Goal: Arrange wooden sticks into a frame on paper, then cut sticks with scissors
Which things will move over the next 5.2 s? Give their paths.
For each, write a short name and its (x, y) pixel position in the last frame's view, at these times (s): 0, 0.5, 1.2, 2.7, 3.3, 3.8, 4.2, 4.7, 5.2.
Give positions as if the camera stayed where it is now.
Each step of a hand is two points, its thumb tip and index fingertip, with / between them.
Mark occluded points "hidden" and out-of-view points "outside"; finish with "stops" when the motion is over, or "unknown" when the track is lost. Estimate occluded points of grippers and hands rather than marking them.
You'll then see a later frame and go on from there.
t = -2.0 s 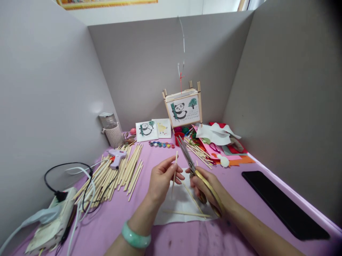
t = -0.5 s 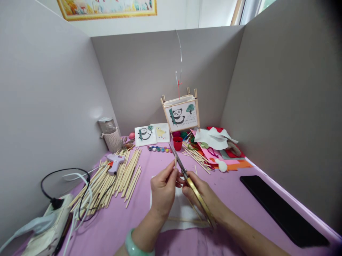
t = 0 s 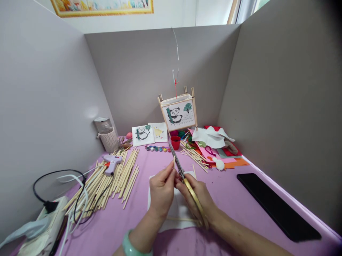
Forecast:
gold-handled scissors: (184, 178) (192, 173) (190, 172) stops
thin wooden stick: (173, 171) (168, 172) (166, 174) (168, 175) (172, 174) (166, 173) stops
left hand: (176, 171)/(174, 161) (171, 166)/(170, 157) (174, 169)/(177, 164) (176, 171)/(176, 164) (178, 172)/(177, 163) (174, 170)/(175, 161) (174, 171)/(173, 161) (173, 170)/(172, 161) (172, 168)/(169, 159)
right hand: (175, 184)/(177, 182) (183, 178)/(188, 171) (185, 179)/(191, 165) (184, 180)/(190, 172) (185, 180)/(190, 178) (184, 180)/(188, 172) (187, 179)/(191, 174) (187, 178)/(191, 175) (184, 181)/(189, 173)

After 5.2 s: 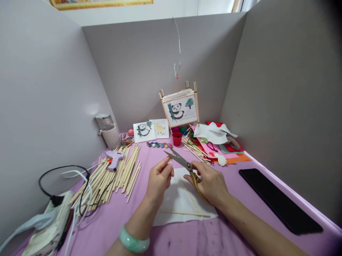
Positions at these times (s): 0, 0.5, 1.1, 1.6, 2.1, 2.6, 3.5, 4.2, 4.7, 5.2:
left hand: (174, 163)/(171, 155) (174, 164)/(173, 155) (173, 163)/(172, 154) (173, 164)/(172, 155) (172, 163)/(171, 155) (172, 163)/(171, 155) (170, 163)/(168, 153) (171, 163)/(169, 154) (171, 160)/(170, 172) (170, 159)/(167, 172)

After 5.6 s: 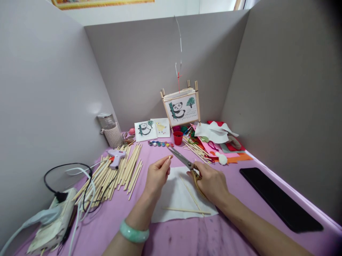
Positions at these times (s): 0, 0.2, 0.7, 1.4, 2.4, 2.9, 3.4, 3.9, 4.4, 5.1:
gold-handled scissors: (192, 169) (198, 162) (209, 156) (204, 161) (202, 162) (190, 170) (190, 171) (188, 175) (188, 174) (186, 173)
thin wooden stick: (167, 162) (166, 163) (161, 167) (167, 192) hidden hidden hidden hidden hidden hidden
thin wooden stick: (192, 195) (192, 195) (192, 195) (192, 195) (168, 176) (171, 177) stops
left hand: (172, 158)/(172, 156) (173, 160)/(173, 156) (165, 155)/(167, 160) (193, 198)/(194, 199) (169, 156)/(173, 153) (175, 160)/(177, 162) (173, 158)/(177, 163) (176, 160)/(178, 167) (178, 160)/(178, 169) (174, 160)/(176, 168)
right hand: (191, 172)/(194, 167) (196, 166)/(198, 161) (201, 156)/(202, 158) (197, 164)/(200, 158) (194, 167)/(197, 161) (184, 182)/(183, 171) (188, 178)/(182, 173) (183, 184)/(179, 176) (184, 182)/(179, 177) (180, 180)/(179, 178)

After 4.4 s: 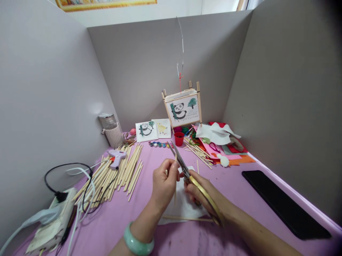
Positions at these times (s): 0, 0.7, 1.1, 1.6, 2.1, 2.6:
left hand: (178, 162)/(179, 171) (175, 161)/(176, 170) (176, 162)/(178, 168) (176, 162)/(178, 168) (176, 163)/(179, 168) (173, 158)/(178, 162)
right hand: (184, 184)/(180, 179) (180, 182)/(180, 180) (187, 181)/(180, 179) (183, 180)/(181, 181) (179, 182)/(181, 181) (185, 175)/(185, 177)

